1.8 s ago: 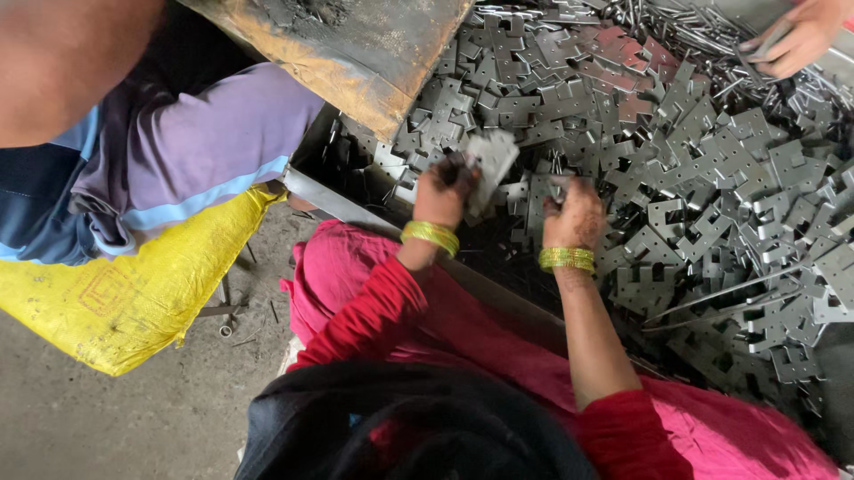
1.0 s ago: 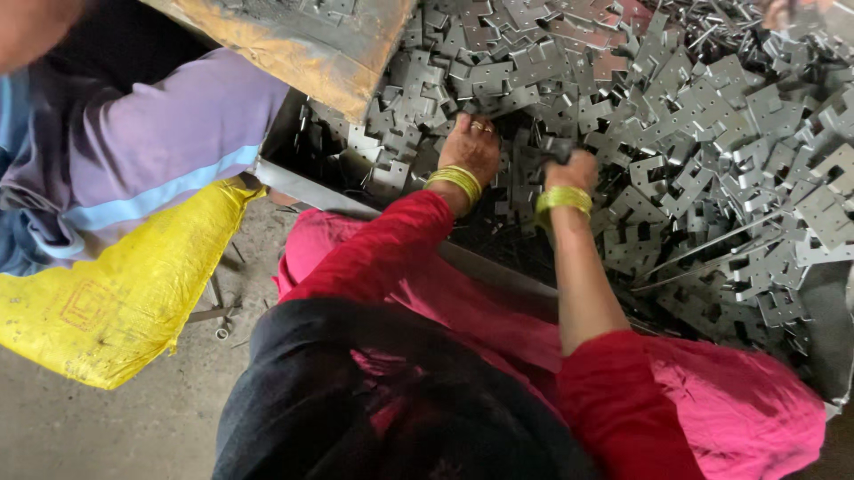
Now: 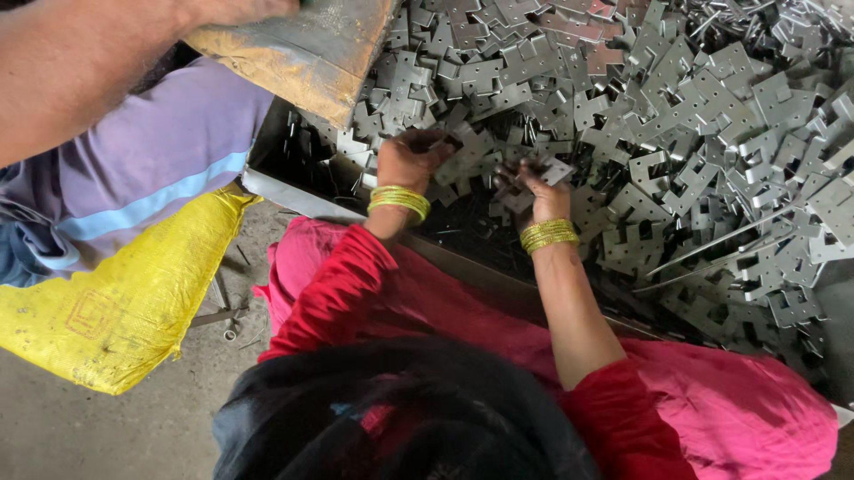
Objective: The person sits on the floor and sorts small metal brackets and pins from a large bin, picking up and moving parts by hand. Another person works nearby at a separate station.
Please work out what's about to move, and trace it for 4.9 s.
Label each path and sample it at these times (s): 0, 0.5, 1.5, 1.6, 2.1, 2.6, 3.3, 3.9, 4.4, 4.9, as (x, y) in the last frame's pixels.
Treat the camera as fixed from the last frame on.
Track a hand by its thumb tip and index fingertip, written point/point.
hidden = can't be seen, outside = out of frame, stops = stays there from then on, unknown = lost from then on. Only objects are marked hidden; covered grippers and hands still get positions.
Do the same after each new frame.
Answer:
notched steel hinge plate: (534, 181) (514, 183) (347, 19) outside outside hidden hidden hidden hidden hidden
notched steel hinge plate: (463, 152) (483, 173) (330, 16) outside outside hidden hidden hidden hidden hidden
notched steel hinge plate: hidden hidden (557, 179) (562, 186) (635, 209) (606, 216) (517, 235) (604, 185) (538, 207) (523, 199)
notched steel hinge plate: hidden hidden hidden hidden hidden (466, 170) (461, 170) (461, 164) (510, 191) (512, 208)
left hand: (450, 146)/(441, 138) (500, 197)/(485, 179) outside (407, 51)/(381, 24) (492, 159)/(491, 144) (453, 170)/(445, 143) (461, 171)/(451, 148) (458, 176)/(455, 149) (489, 197)/(480, 182) (501, 216)/(478, 187)
right hand: (529, 167)/(528, 162) (544, 171)/(520, 170) (555, 183)/(557, 177) (555, 183)/(576, 167) (637, 200)/(632, 189) (587, 210)/(579, 197) (529, 243)/(529, 238) (610, 170)/(599, 170) (531, 197)/(525, 194) (540, 184)/(531, 199)

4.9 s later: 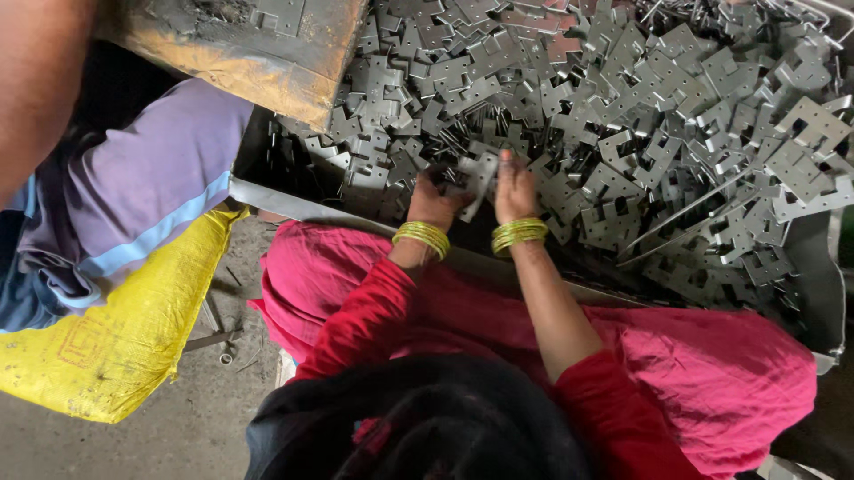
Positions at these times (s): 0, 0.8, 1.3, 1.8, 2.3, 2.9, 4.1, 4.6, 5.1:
notched steel hinge plate: (486, 173) (430, 137) (400, 82) (366, 19) outside outside hidden hidden hidden
notched steel hinge plate: (476, 184) (420, 135) (388, 80) (351, 17) outside outside hidden hidden hidden
notched steel hinge plate: hidden hidden (515, 160) (540, 195) (553, 196) (527, 204) (501, 172) (468, 146) (393, 129)
notched steel hinge plate: hidden hidden hidden hidden hidden (551, 141) (505, 166) (475, 142) (400, 124)
left hand: (471, 196)/(446, 172) (431, 153)/(417, 137) outside outside (478, 138)/(476, 131) (532, 138)/(518, 128) (483, 194)/(469, 167) (467, 171)/(449, 155) (406, 159)/(382, 141)
right hand: (505, 160)/(500, 177) (482, 194)/(487, 177) (502, 167)/(498, 161) (560, 177)/(558, 171) (544, 187)/(544, 186) (547, 184)/(540, 189) (589, 162)/(618, 159) (583, 209)/(626, 181) (515, 124)/(530, 125)

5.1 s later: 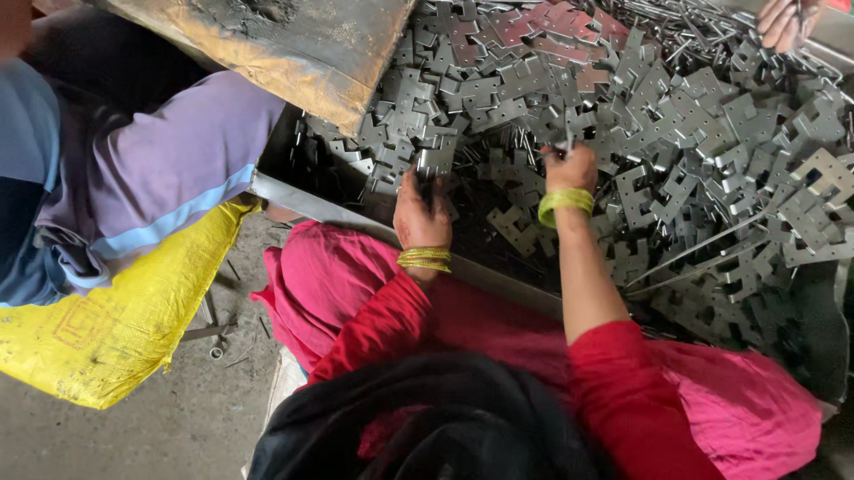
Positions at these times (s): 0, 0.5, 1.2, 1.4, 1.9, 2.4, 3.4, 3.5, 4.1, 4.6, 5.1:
notched steel hinge plate: (435, 153) (433, 145) (341, 2) (341, 2) (341, 2) (341, 2) (341, 2) (341, 2) hidden hidden hidden
notched steel hinge plate: (442, 149) (440, 142) (352, 2) (352, 2) (352, 2) (352, 2) (352, 2) (352, 2) hidden hidden hidden
notched steel hinge plate: (566, 139) (545, 143) (595, 223) (591, 222) (567, 206) (495, 188) outside stops
notched steel hinge plate: hidden hidden hidden hidden hidden hidden (630, 192) (599, 165) (546, 137) (582, 171) hidden
left hand: (439, 181)/(417, 161) (438, 172)/(417, 154) (409, 47)/(402, 26) (493, 156)/(493, 147) (531, 190)/(524, 171) (475, 202)/(468, 192) (329, 36)/(274, 5) (406, 142)/(386, 102) (479, 189)/(485, 171) (503, 185)/(503, 180) (395, 171)/(390, 166)
right hand: (544, 153)/(559, 155) (537, 177)/(555, 176) (591, 212)/(600, 203) (589, 204)/(593, 193) (587, 199)/(561, 191) (619, 196)/(630, 197) (633, 188)/(634, 170) (595, 162)/(598, 148) (529, 154)/(548, 152) (574, 170)/(571, 166) (514, 153)/(529, 156)

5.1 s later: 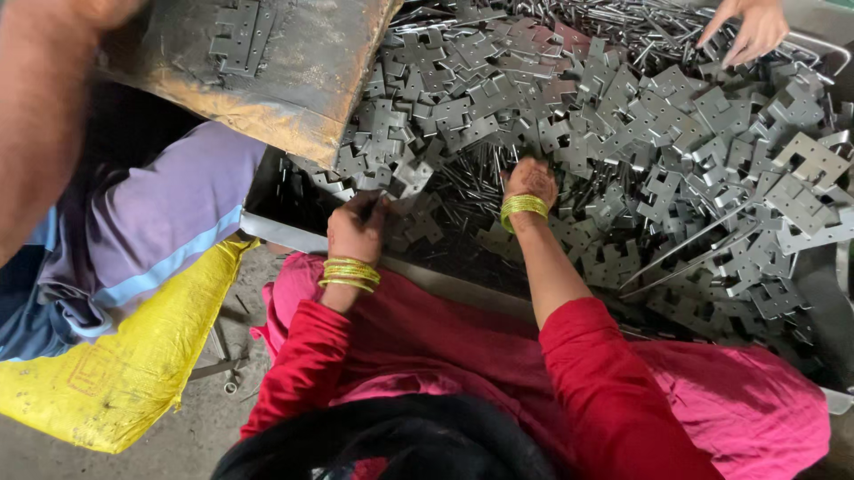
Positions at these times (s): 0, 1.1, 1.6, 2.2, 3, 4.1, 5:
notched steel hinge plate: hidden (530, 226) (452, 208) (432, 189) (320, 36) (320, 36) hidden
notched steel hinge plate: (410, 177) (511, 207) (439, 202) (425, 187) (308, 44) hidden hidden
notched steel hinge plate: hidden hidden hidden hidden (623, 220) (539, 233) (504, 219)
left hand: (384, 198)/(380, 193) (486, 216)/(487, 201) (448, 214)/(438, 203) (436, 208)/(430, 197) (407, 110)/(400, 94) (487, 194)/(480, 182) (487, 220)/(479, 202)
right hand: (505, 171)/(521, 173) (545, 208)/(526, 207) (544, 220)/(556, 211) (506, 184)/(515, 178) (639, 193)/(633, 193) (534, 228)/(538, 237) (588, 239)/(590, 226)

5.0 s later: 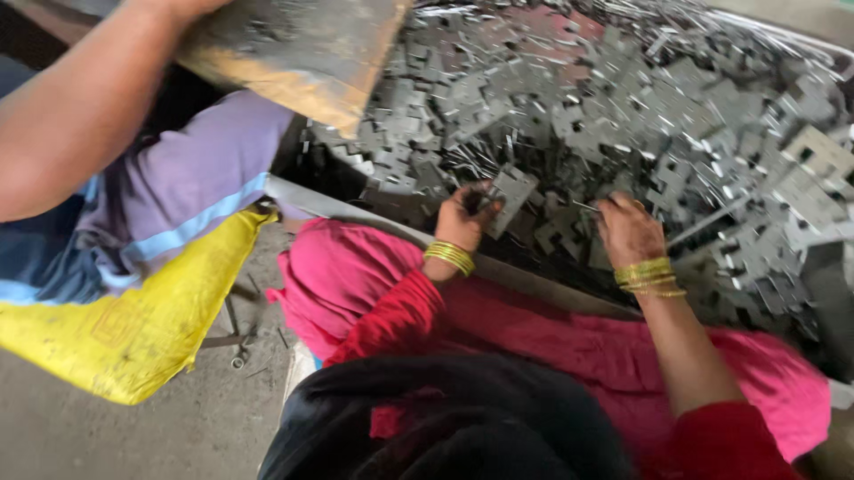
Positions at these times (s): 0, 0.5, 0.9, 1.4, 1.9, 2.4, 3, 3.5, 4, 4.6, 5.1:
notched steel hinge plate: (510, 199) (247, 29) (317, 38) (317, 38) (317, 38) (317, 38) hidden hidden hidden hidden hidden
notched steel hinge plate: hidden hidden (612, 212) (518, 190) (642, 225) (593, 239) (535, 218) (500, 192) (392, 65) (329, 45) (329, 45)
notched steel hinge plate: hidden hidden hidden hidden hidden hidden hidden hidden (614, 195) (541, 185) (595, 170)
left hand: (492, 199)/(485, 182) (305, 36)/(275, 14) (487, 191)/(487, 188) (397, 165)/(395, 157) (535, 188)/(533, 182) (495, 179)/(495, 174) (516, 214)/(502, 194) (480, 204)/(478, 193) (378, 100)/(361, 85) (536, 210)/(528, 187) (484, 177)/(471, 174)
right hand: (590, 222)/(593, 208) (514, 217)/(548, 185) (608, 209)/(620, 195) (469, 207)/(488, 203) (654, 203)/(643, 208) (581, 226)/(579, 220) (547, 207)/(537, 214) (598, 251)/(610, 242) (607, 224)/(621, 227) (555, 179)/(568, 159) (575, 174)/(567, 165)

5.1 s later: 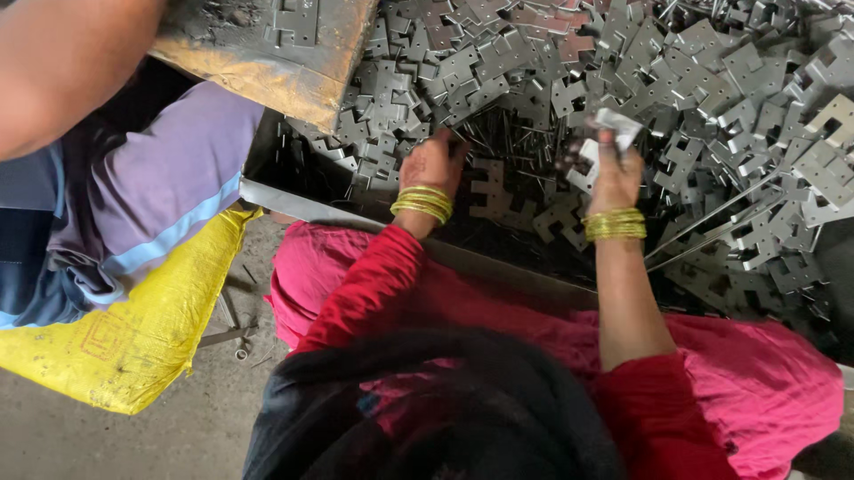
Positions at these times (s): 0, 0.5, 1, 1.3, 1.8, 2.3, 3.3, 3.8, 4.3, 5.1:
notched steel hinge plate: (602, 148) (634, 151) (699, 169) (619, 174) (540, 177) (486, 159) (336, 59) (258, 8) stops
notched steel hinge plate: (490, 189) (475, 172) (535, 158) (431, 120) (434, 151) (474, 174) (336, 73) (247, 9) stops
notched steel hinge plate: hidden hidden hidden hidden hidden hidden hidden (526, 154) (486, 144) (541, 203)
left hand: (480, 157)/(466, 153) (512, 192)/(507, 189) (498, 149)/(495, 141) (400, 135)/(396, 123) (413, 160)/(409, 147) (481, 190)/(469, 165) (248, 3)/outside (447, 189)/(438, 182) (384, 178)/(384, 163) (527, 209)/(517, 183)
right hand: (580, 149)/(571, 139) (604, 160)/(608, 148) (654, 162)/(644, 162) (575, 183)/(594, 181) (522, 176)/(527, 174) (505, 153)/(499, 149) (491, 137)/(500, 132) (518, 152)/(533, 154) (474, 155)/(498, 155) (574, 184)/(549, 198)

